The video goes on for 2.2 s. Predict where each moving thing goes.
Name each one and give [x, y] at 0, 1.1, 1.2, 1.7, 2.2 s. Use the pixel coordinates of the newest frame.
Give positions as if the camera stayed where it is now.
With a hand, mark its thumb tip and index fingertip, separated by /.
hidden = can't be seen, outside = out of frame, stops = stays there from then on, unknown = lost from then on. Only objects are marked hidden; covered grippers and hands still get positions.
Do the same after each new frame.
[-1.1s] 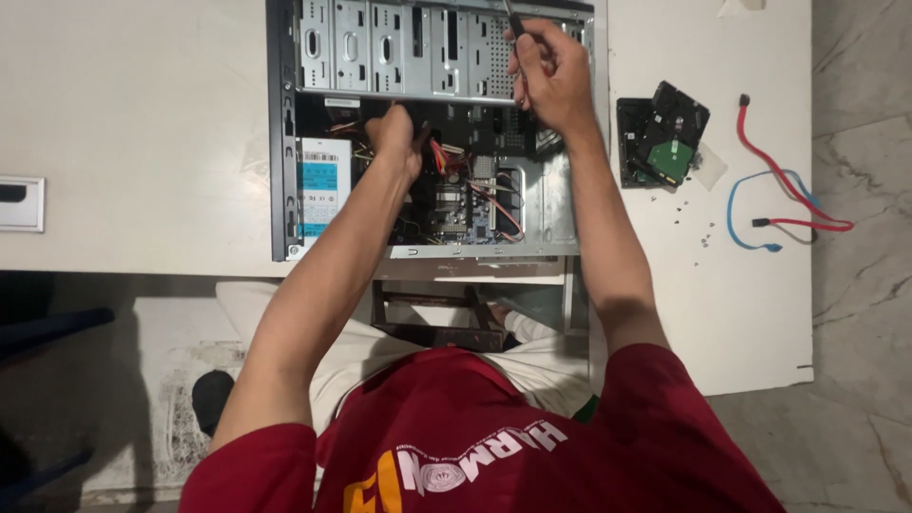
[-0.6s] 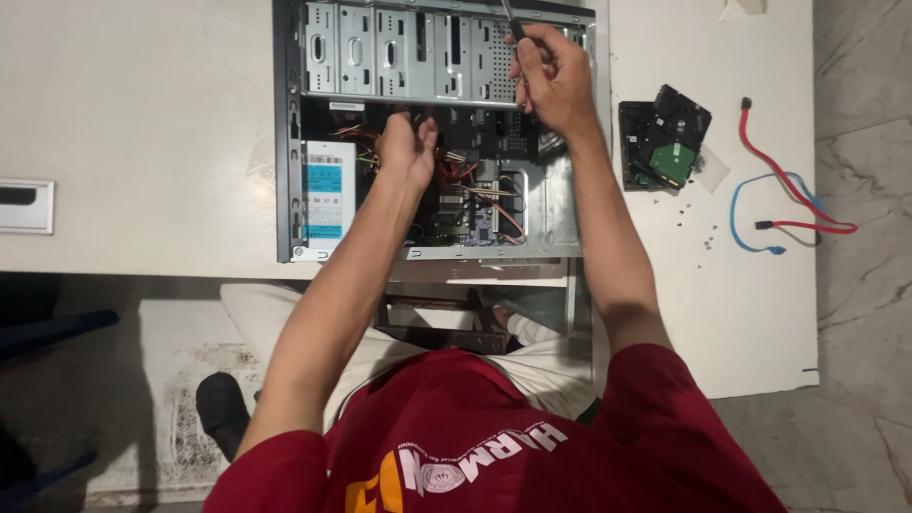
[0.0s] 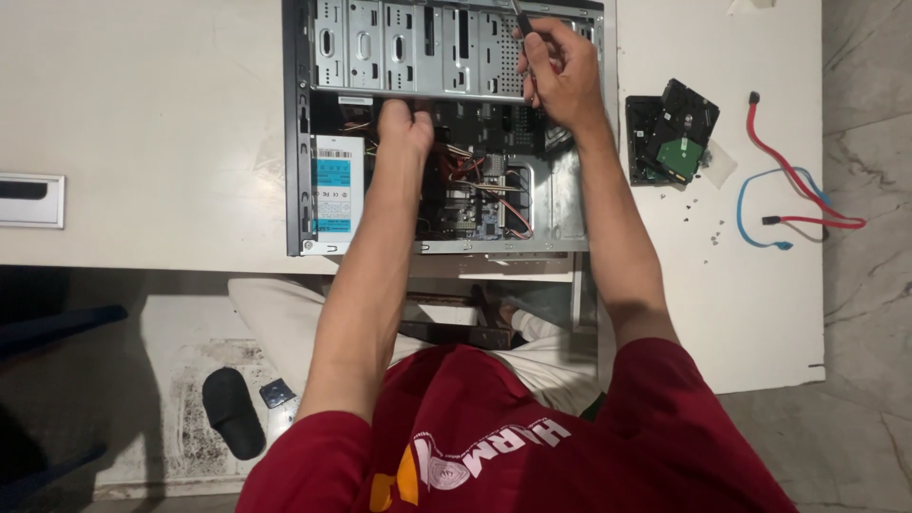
screwdriver with red and black handle: [524, 26] [520, 30] [516, 35] [498, 48] [486, 23]
left hand: [408, 106]/[401, 88] [407, 101]/[399, 80] [403, 90]/[396, 77] stops
right hand: [527, 40]/[515, 35] [519, 47]/[511, 41] [510, 59]/[512, 43] [507, 65]/[506, 40] [500, 38]/[504, 12]

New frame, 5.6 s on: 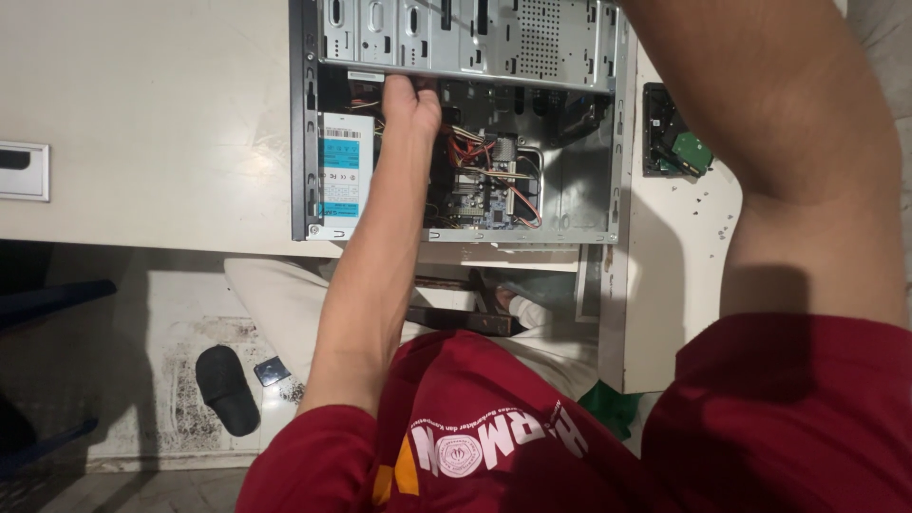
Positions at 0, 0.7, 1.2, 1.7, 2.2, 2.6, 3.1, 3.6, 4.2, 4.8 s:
screwdriver with red and black handle: hidden hidden hidden hidden [721, 229] [711, 278] [697, 276] stops

